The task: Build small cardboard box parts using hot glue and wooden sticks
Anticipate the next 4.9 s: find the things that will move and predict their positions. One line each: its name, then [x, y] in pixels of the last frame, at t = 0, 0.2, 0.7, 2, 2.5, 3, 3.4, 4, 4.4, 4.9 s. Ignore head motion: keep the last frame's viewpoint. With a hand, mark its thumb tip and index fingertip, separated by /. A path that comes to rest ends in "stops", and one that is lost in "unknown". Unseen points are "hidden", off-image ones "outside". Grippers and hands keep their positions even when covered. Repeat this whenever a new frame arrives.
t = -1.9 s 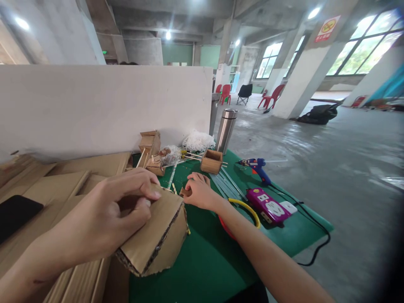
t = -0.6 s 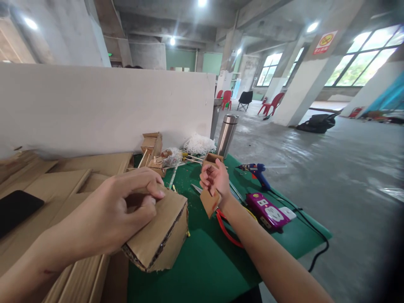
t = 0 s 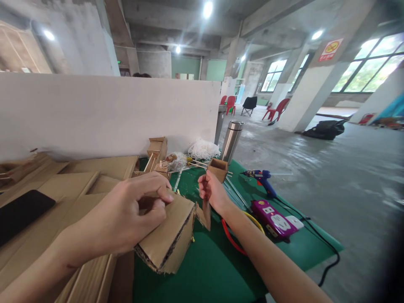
small flat notched cardboard piece: [204, 214] [211, 216] [214, 212] [207, 203] [198, 220] [201, 224] [188, 187] stops
right hand: [204, 169]/[201, 180] [205, 168]/[203, 179] [216, 163]/[210, 175] [210, 173]/[204, 180] [188, 208]/[181, 205] [188, 208]/[183, 207] [199, 185]/[194, 182] [192, 188]/[191, 187] [192, 187]/[191, 181] [193, 180]/[191, 184]

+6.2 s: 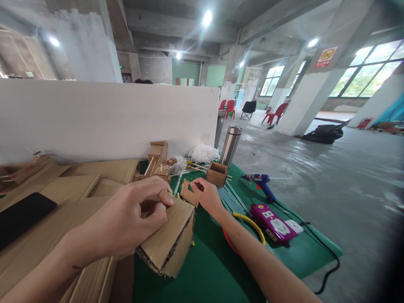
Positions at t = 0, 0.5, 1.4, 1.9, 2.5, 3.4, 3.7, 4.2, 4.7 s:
large folded cardboard tray: [167, 237] [168, 238] [168, 237] [169, 237] [174, 235] [178, 232] [180, 226] [184, 214] [189, 219]
left hand: [156, 205]/[164, 210] [157, 203]/[164, 211] [158, 205]/[164, 212] [158, 205]/[164, 210] [158, 207]/[164, 213] [157, 210]/[168, 206] [159, 209]/[176, 195] [160, 181]/[170, 172] [164, 280]/[180, 170]
right hand: [191, 183]/[190, 188] [191, 183]/[190, 188] [192, 183]/[191, 188] [192, 183]/[191, 188] [204, 200]/[198, 191] [166, 269]/[192, 213] [171, 260]/[199, 211] [186, 246]/[212, 202] [187, 262]/[204, 200]

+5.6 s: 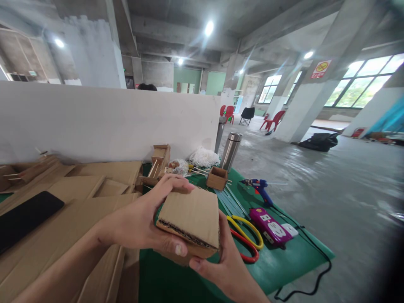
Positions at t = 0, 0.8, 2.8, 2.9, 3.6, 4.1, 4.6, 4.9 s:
large folded cardboard tray: [189, 221] [188, 224] [194, 253] stops
yellow patterned pen: hidden hidden [198, 180] [211, 165] [219, 173] [222, 172] [210, 177] [209, 180]
small cardboard box pierced with wooden sticks: [217, 178] [217, 178] [217, 178] [217, 178] [215, 180] [201, 180] [193, 178] [190, 180]
right hand: [191, 256]/[204, 203] [198, 243]/[205, 211] [194, 168]/[195, 168] [201, 159]/[202, 160] [222, 179]/[219, 177] [216, 178]/[214, 178] [207, 182]/[203, 180] [206, 183]/[201, 183]

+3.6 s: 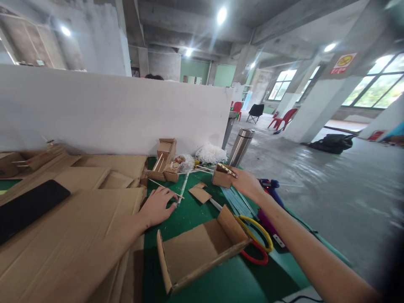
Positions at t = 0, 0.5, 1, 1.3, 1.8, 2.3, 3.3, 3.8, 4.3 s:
yellow patterned pen: [227, 170] [232, 169] [219, 173] [217, 177] [221, 181] [230, 178] [230, 173] [234, 173] [235, 172]
small cardboard box pierced with wooden sticks: [223, 177] [209, 177] [200, 174] [197, 176] [198, 175] [206, 190] [208, 186] stops
left hand: [174, 203]/[177, 202] [180, 202]/[176, 180] [180, 197]/[183, 200] [181, 197]/[183, 207] [178, 189]/[180, 201] [180, 196]/[179, 207] [177, 189]/[178, 194] [179, 188]/[178, 192] [179, 191]/[179, 192]
right hand: [230, 176]/[226, 175] [225, 175]/[222, 175] [215, 178]/[211, 177] [214, 180]/[209, 179] [217, 182]/[211, 182] [220, 175]/[212, 175] [221, 176]/[218, 177] [223, 175]/[219, 174] [223, 174]/[222, 170]

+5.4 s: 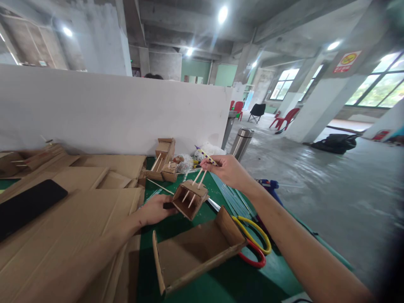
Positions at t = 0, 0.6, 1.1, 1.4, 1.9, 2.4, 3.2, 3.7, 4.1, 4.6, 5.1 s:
yellow patterned pen: [208, 157] [206, 162] [204, 162] [206, 163] [215, 159] [204, 167] [201, 172] [202, 172] [203, 171] [202, 174] [195, 156]
small cardboard box pierced with wooden sticks: [190, 199] [196, 198] [197, 196] [199, 189] [194, 183] [190, 184] [189, 189] [190, 189] [189, 193] stops
left hand: [179, 210]/[181, 210] [177, 210]/[179, 204] [197, 203]/[202, 180] [201, 194]/[201, 172] [197, 184]/[191, 166] [192, 184]/[189, 165] [187, 167]/[194, 163] [187, 168]/[198, 164] stops
right hand: [201, 165]/[201, 169] [201, 167]/[198, 170] [201, 168]/[199, 171] [200, 169]/[194, 169] [206, 163]/[201, 159] [196, 184]/[193, 164] [195, 189]/[193, 167] [196, 190]/[194, 168] [198, 189]/[195, 165] [197, 193]/[194, 168] [190, 172]/[193, 172]

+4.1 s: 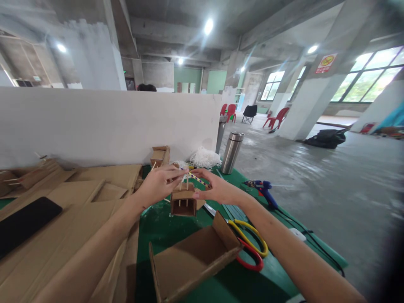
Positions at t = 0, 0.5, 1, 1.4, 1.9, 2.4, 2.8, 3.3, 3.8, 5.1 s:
yellow patterned pen: [196, 178] [195, 181] [187, 164] [187, 164] [189, 164] [189, 165] [196, 180] [198, 175] [199, 172] [199, 171]
right hand: [191, 196]/[189, 173] [191, 200]/[188, 175] [183, 180]/[186, 180] [182, 178]/[185, 180] [184, 177]/[188, 180] [184, 179]/[186, 177] [191, 202]/[189, 179] [190, 195]/[190, 175] [192, 189]/[191, 171] [192, 182]/[193, 169]

